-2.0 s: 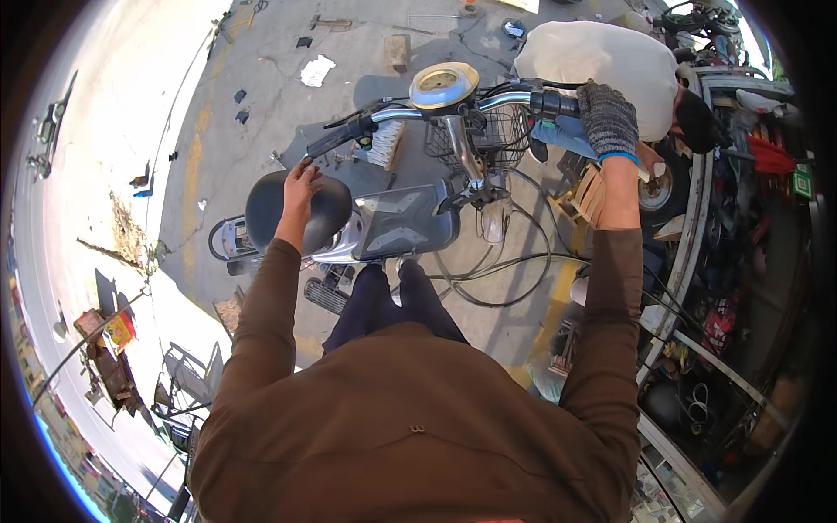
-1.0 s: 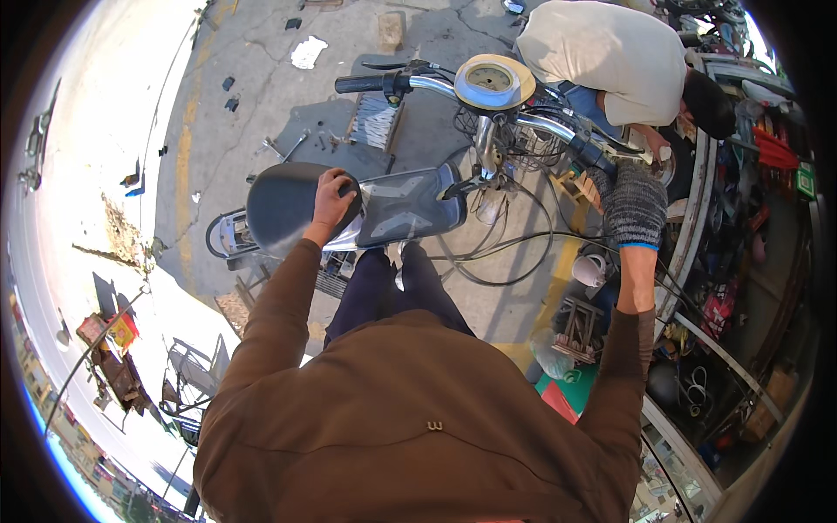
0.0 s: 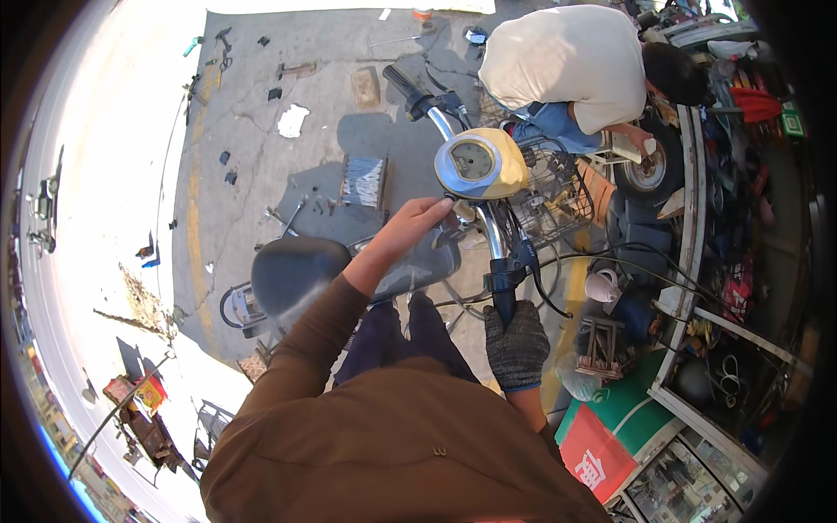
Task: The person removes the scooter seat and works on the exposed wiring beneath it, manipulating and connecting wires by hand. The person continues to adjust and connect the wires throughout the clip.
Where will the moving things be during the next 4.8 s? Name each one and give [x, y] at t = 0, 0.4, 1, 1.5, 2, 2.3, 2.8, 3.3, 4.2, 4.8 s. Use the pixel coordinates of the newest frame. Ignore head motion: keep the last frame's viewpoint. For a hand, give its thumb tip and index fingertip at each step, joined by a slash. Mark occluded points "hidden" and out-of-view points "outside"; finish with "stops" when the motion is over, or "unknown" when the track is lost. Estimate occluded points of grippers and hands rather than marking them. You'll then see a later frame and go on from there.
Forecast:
scooter handlebar with yellow speedometer: [479, 163] [477, 166] [476, 166] [476, 170] [477, 170] [483, 161] [495, 137] [515, 104] [504, 120] [506, 112]
ignition key: [449, 203] [455, 224] [460, 224] [456, 232] stops
left hand: [445, 203]/[451, 219] [445, 205]/[440, 226] [456, 211]/[447, 231] [453, 207]/[447, 226] [454, 213]/[462, 225] [362, 213]/[357, 206] [347, 235]/[333, 224] [355, 221]/[347, 216] stops
right hand: [488, 309]/[512, 314] [487, 313]/[510, 317] [488, 314]/[511, 319] [485, 321]/[510, 323] [491, 319]/[513, 322] [505, 310]/[530, 309] [566, 264]/[570, 243] [594, 212]/[604, 191] [580, 230]/[592, 187] [587, 215]/[611, 179]

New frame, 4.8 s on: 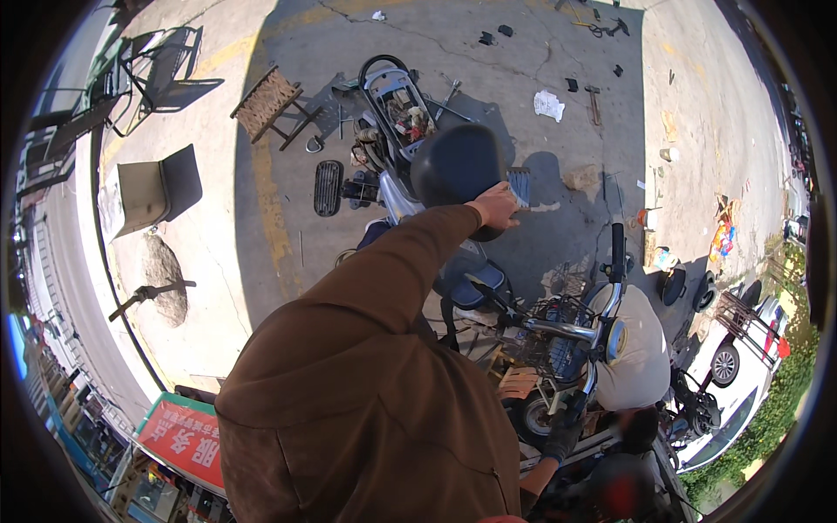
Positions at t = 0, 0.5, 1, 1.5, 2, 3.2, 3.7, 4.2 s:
scooter handlebar with yellow speedometer: [612, 339] [612, 339] [612, 338] [612, 339] [610, 336] [611, 321] [614, 329] [614, 329]
left hand: [515, 225]/[511, 212] [513, 224]/[509, 212] [513, 224]/[507, 214] [513, 225]/[508, 215] [513, 225]/[508, 215] [271, 228]/[273, 228] [299, 214]/[301, 211] [247, 186]/[249, 185]
right hand: [558, 409]/[579, 415] [561, 408]/[579, 411] [557, 407]/[570, 409] [559, 408]/[576, 409] [562, 409]/[585, 411] [587, 395]/[600, 394] [591, 332]/[588, 333] [462, 324]/[474, 326]

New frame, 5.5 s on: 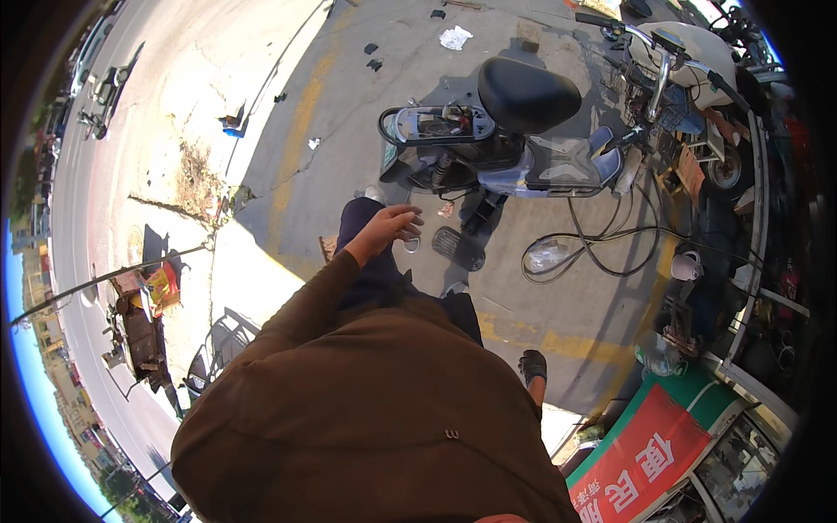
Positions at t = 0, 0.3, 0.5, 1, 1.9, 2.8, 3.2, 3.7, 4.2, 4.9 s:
brown woven folding stool: [330, 248] [330, 248] [330, 248] [345, 255] [386, 229] [371, 210] stops
left hand: [411, 213]/[420, 213] [398, 205]/[406, 211] [356, 193]/[360, 199] [366, 227]/[367, 228] [381, 218]/[381, 217] [379, 133]/[395, 136] [448, 106]/[459, 107] [458, 118]/[463, 117] [453, 134]/[454, 130] [465, 96]/[465, 102]
right hand: [521, 356]/[520, 350] [484, 327]/[487, 322] [403, 269]/[404, 270] [363, 258]/[363, 259] [369, 234]/[372, 234] [436, 206]/[436, 204] [470, 158]/[475, 152] [467, 117]/[473, 112] [487, 139]/[490, 132] [488, 139]/[491, 132]

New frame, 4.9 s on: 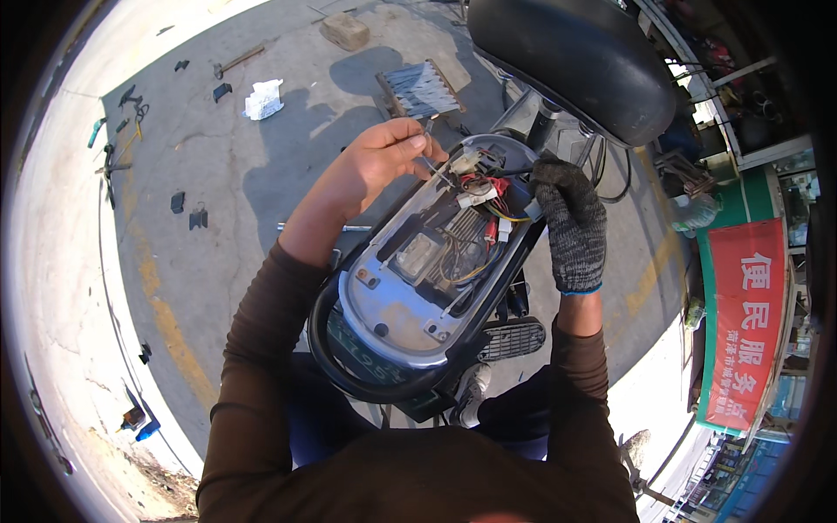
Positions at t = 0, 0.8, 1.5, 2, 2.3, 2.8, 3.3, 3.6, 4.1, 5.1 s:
wire bundle with white connectors: [479, 186] [462, 180] [486, 181] [486, 183] [482, 182] [477, 185] [481, 178] [482, 178] [481, 186] [459, 195]
left hand: [422, 133]/[432, 147] [448, 159]/[453, 165] [442, 178]/[457, 175] [449, 218]/[456, 208] [458, 261]/[463, 238] [449, 197]/[442, 187] [442, 226]/[443, 215] [442, 231]/[446, 222] [448, 182]/[462, 162] [434, 192]/[433, 187]
right hand: [541, 189]/[540, 172] [476, 198]/[472, 172] [519, 181]/[518, 164] [514, 185]/[514, 168] [503, 189]/[503, 168] [495, 187]/[498, 169] [503, 171]/[505, 156] [502, 162]/[499, 150] [539, 179]/[533, 162] [469, 162]/[464, 145]

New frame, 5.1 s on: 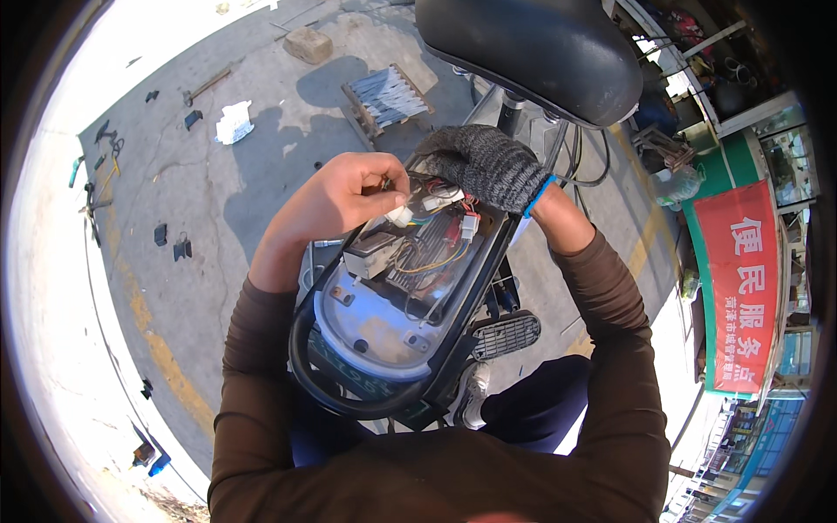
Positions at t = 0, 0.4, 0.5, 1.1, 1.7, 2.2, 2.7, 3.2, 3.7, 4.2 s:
wire bundle with white connectors: [429, 199] [446, 181] [448, 182] [469, 188] [481, 190] [481, 195] [451, 213] [441, 199] [439, 180] [423, 180]
left hand: [402, 200]/[401, 195] [412, 151]/[417, 142] [416, 146]/[422, 139] [433, 137]/[454, 119] [444, 164]/[454, 150] [447, 183]/[452, 167] [431, 219]/[435, 216] [456, 234]/[445, 186] [430, 176]/[408, 156] [418, 161]/[413, 159]
right hand: [436, 164]/[430, 147] [464, 148]/[458, 138] [466, 165]/[462, 132] [496, 196]/[492, 160] [506, 217]/[511, 179] [512, 222]/[501, 186] [485, 259]/[468, 235] [534, 230]/[522, 202] [530, 270]/[524, 256] [537, 274]/[529, 262]

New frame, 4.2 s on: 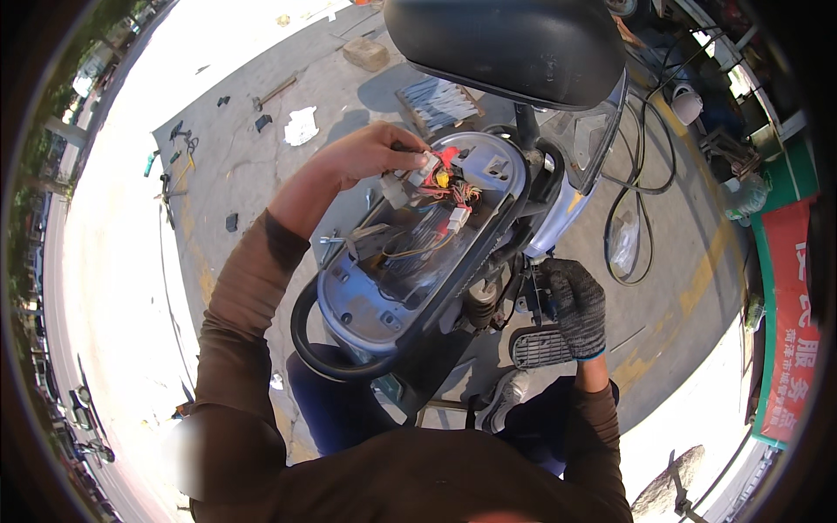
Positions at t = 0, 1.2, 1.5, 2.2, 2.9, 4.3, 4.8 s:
wire bundle with white connectors: [437, 179] [465, 163] [478, 169] [475, 194] [502, 201] [490, 199] [488, 192]
left hand: [428, 161]/[430, 160] [415, 156]/[428, 153] [427, 181]/[438, 170] [435, 183]/[443, 175] [465, 188]/[461, 183] [440, 216]/[428, 214] [433, 172]/[436, 168]
right hand: [554, 277]/[547, 265] [473, 158]/[464, 133] [497, 170]/[483, 133] [463, 204]/[471, 177] [523, 216]/[499, 178] [519, 209]/[510, 183] [522, 179]/[513, 165]

